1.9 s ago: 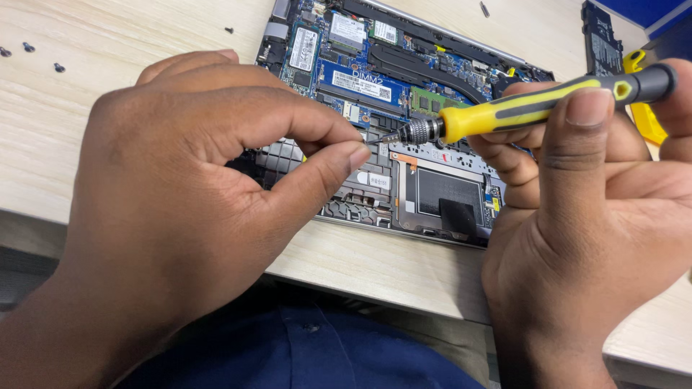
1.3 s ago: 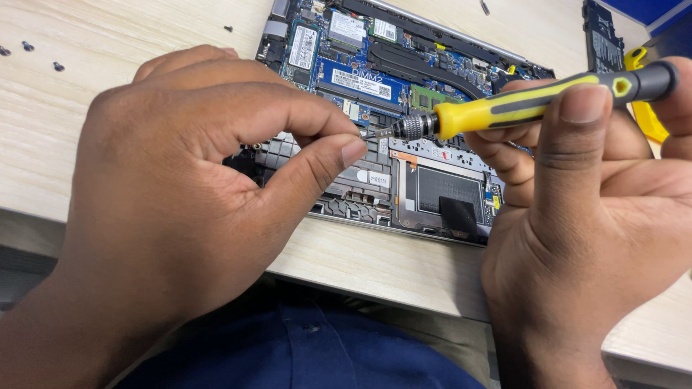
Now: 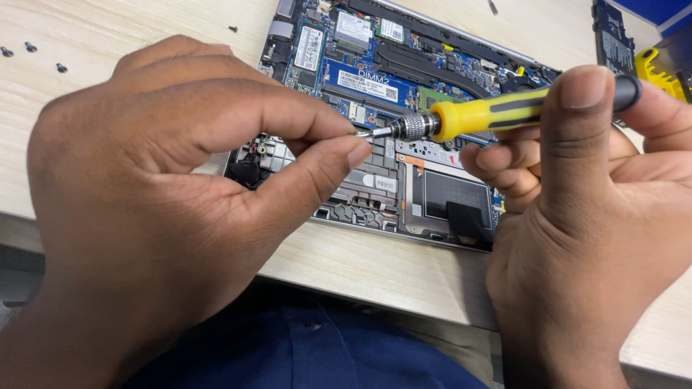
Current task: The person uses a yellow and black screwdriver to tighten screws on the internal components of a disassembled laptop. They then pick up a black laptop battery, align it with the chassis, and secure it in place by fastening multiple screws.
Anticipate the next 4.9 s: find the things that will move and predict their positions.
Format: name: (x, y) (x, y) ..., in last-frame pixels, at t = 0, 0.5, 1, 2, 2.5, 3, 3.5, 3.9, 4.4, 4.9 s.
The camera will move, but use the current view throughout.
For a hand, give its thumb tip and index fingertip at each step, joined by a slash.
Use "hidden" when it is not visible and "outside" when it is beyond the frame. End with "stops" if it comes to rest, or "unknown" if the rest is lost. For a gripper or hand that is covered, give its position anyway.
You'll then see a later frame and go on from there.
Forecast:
yellow and black screwdriver: (506, 111) (512, 105) (504, 103) (528, 75) (400, 33) (311, 18) (295, 4) outside outside (265, 6)
tiny dark screw: (357, 135) (354, 130) (350, 127) (375, 125) (283, 127) (238, 121) (227, 120) (222, 119) (229, 124) (206, 121)
left hand: (352, 152)/(329, 141) (357, 146)/(328, 137) (353, 146)/(323, 136) (301, 104)/(289, 98) (199, 70)/(222, 23) (205, 78)/(231, 30) (215, 96)/(249, 58) (213, 92)/(243, 63) (212, 103)/(245, 66) (217, 98)/(248, 60)
right hand: (586, 96)/(604, 98) (588, 98)/(607, 95) (576, 101)/(610, 94) (569, 93)/(621, 41) outside outside outside outside outside outside

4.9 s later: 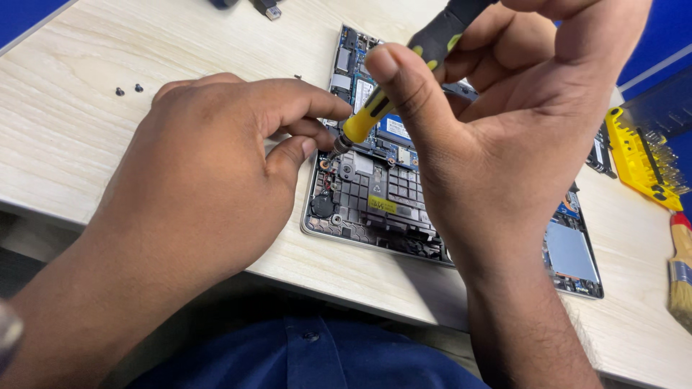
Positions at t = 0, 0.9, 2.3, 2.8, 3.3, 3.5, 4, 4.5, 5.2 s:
yellow and black screwdriver: (389, 86) (406, 71) (392, 64) (399, 73) (413, 83) (408, 84) (401, 90) (441, 81) (513, 134)
left hand: (313, 140)/(337, 111) (315, 135)/(342, 114) (315, 141)/(341, 110) (317, 138)/(341, 110) (275, 99)/(285, 33) (297, 127)/(316, 65) (296, 136)/(316, 79) (297, 134)/(320, 79) (304, 119)/(327, 83)
right hand: (407, 57)/outside (389, 75)/outside (380, 87)/outside (383, 81)/outside (426, 86)/(508, 3) (421, 85)/outside (430, 89)/(526, 8) (510, 108)/(576, 53) (605, 164)/(631, 130)

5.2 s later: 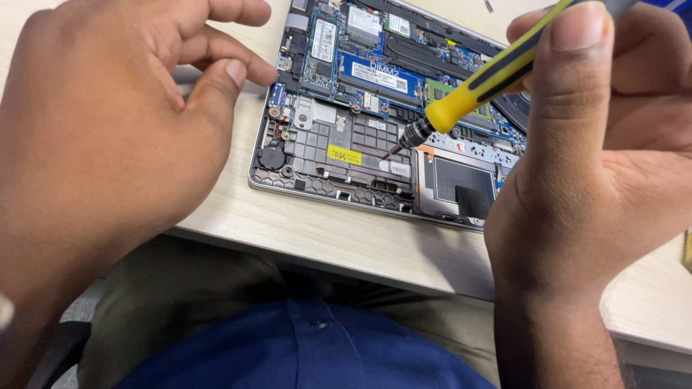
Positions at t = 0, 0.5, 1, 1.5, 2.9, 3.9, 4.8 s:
yellow and black screwdriver: (495, 76) (564, 84) outside (664, 192) (629, 114) outside (667, 116)
black laptop battery: (599, 73) (599, 73) (599, 73) (599, 73) (595, 68) (661, 56) (434, 109)
left hand: (234, 61)/(258, 16) (245, 68)/(265, 12) (353, 214)/(313, 30) (310, 114)/(277, 82) (454, 130)/(439, 45) (440, 69)/outside (345, 4)/(324, 49)
right hand: (599, 100)/(631, 58) (648, 113)/(666, 76) outside (606, 175)/(641, 148) (582, 91)/(605, 104) outside (602, 153)/(584, 104)

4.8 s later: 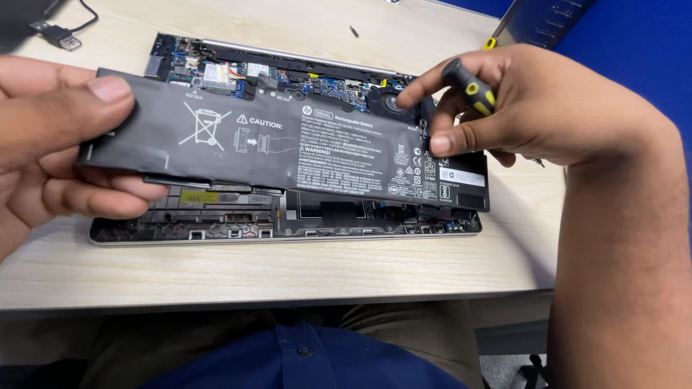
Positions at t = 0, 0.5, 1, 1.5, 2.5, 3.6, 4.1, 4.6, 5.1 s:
yellow and black screwdriver: (480, 99) (554, 219) (530, 218) (525, 222) (527, 224) (533, 215) (537, 208) (532, 203) (520, 200)
black laptop battery: (290, 146) (279, 190) (286, 192) (294, 204) (293, 193) (286, 196) (285, 197) (287, 193) (288, 187)
left hand: (120, 87)/(145, 125) (98, 152)/(135, 184) (152, 244)/(128, 152) (168, 248)/(143, 173) (143, 234)/(133, 166) (148, 236)/(127, 170) (144, 239)/(122, 169) (149, 221)/(123, 144) (150, 218)/(142, 131)
right hand: (440, 147)/(416, 106) (486, 237)/(476, 170) (468, 232)/(478, 193) (464, 236)/(481, 203) (463, 228)/(481, 196) (464, 215)/(477, 177) (470, 206)/(479, 163) (471, 202)/(474, 167) (465, 201)/(460, 178)

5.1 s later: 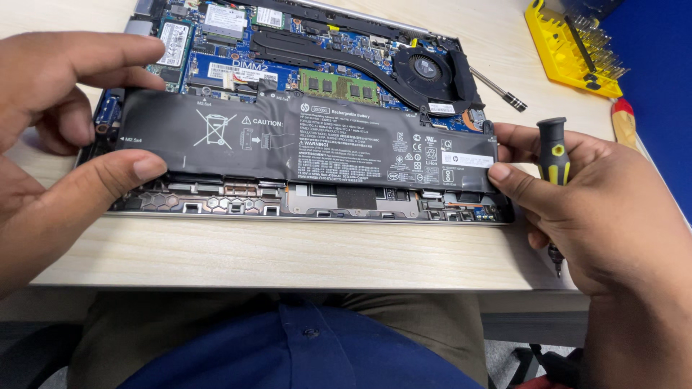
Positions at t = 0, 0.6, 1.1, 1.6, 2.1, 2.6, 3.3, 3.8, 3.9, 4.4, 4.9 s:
yellow and black screwdriver: (555, 173) (553, 175) (552, 192) (549, 191) (551, 187) (360, 92) (289, 101) (285, 99) (282, 99) (278, 92) (291, 102)
black laptop battery: (305, 140) (302, 151) (304, 160) (301, 160) (301, 163) (300, 163) (299, 177) stops
left hand: (152, 162)/(143, 57) (152, 171)/(142, 64) (169, 192)/(148, 77) (166, 189)/(162, 101) (168, 200)/(161, 111) (174, 192)/(160, 85) (195, 169)/(178, 117) (198, 178)/(188, 127) (200, 177)/(190, 126) (201, 174)/(200, 128) (200, 175)/(193, 130)
right hand: (494, 170)/(490, 146) (492, 185)/(491, 147) (492, 215)/(494, 154) (482, 206)/(489, 160) (490, 209)/(494, 162) (301, 114)/(320, 101) (241, 119)/(275, 118) (255, 123)/(286, 108) (253, 122)/(290, 108) (252, 123)/(294, 110) (243, 118)/(276, 112)

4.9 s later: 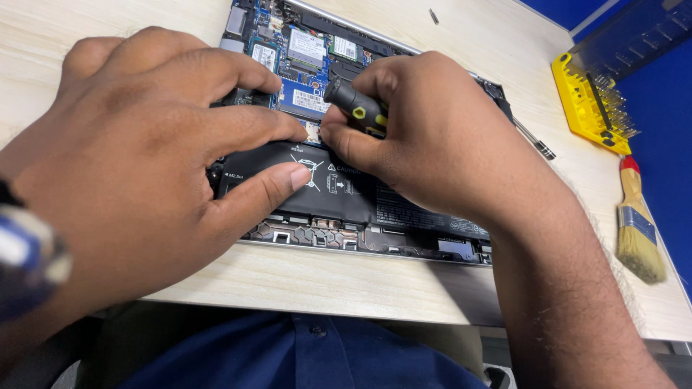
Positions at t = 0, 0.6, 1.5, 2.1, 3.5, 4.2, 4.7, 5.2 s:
yellow and black screwdriver: (373, 119) (373, 121) (379, 119) (529, 86) (357, 191) (345, 199) (343, 169) (338, 171)
left hand: (291, 181)/(282, 135) (291, 182)/(285, 136) (288, 183)/(285, 137) (318, 130)/(334, 103) (314, 129)/(338, 108) (304, 132)/(313, 105) (307, 124)/(331, 113) (297, 105)/(338, 112)
right hand: (329, 129)/(352, 125) (323, 138)/(348, 127) (328, 138)/(347, 131) (456, 55)/(461, 61) (278, 185)/(303, 150) (292, 209)/(307, 161) (282, 166)/(344, 153) (281, 175)/(315, 147)

